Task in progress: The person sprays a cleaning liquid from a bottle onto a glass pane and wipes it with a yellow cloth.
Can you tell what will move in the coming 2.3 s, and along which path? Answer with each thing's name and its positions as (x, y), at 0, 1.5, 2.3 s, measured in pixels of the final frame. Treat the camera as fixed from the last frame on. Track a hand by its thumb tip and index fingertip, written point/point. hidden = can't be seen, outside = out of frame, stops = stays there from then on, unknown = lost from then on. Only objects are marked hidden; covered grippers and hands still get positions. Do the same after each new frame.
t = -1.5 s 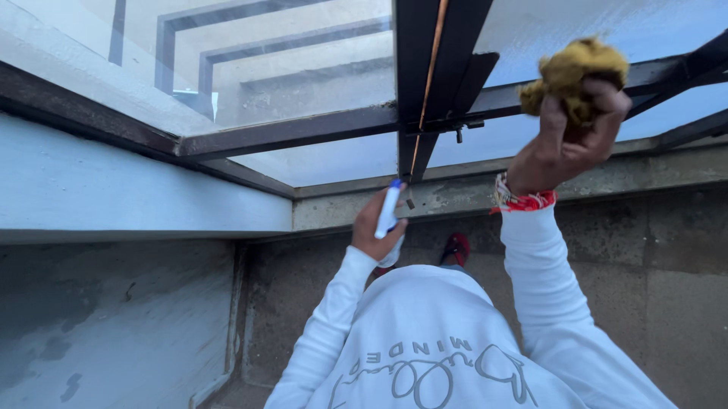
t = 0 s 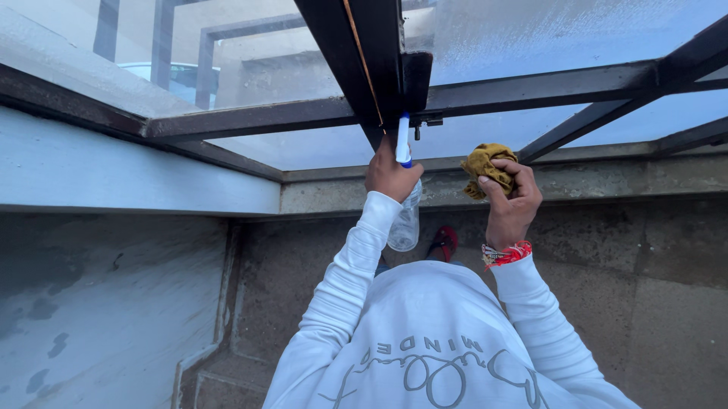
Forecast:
yellow cloth: (489, 167) (432, 79) (442, 60)
left hand: (415, 164)/(401, 143) (413, 174)/(395, 151) (410, 177)/(399, 159)
right hand: (483, 177)/(493, 163) (433, 103)/(427, 90) (436, 83)/(437, 70)

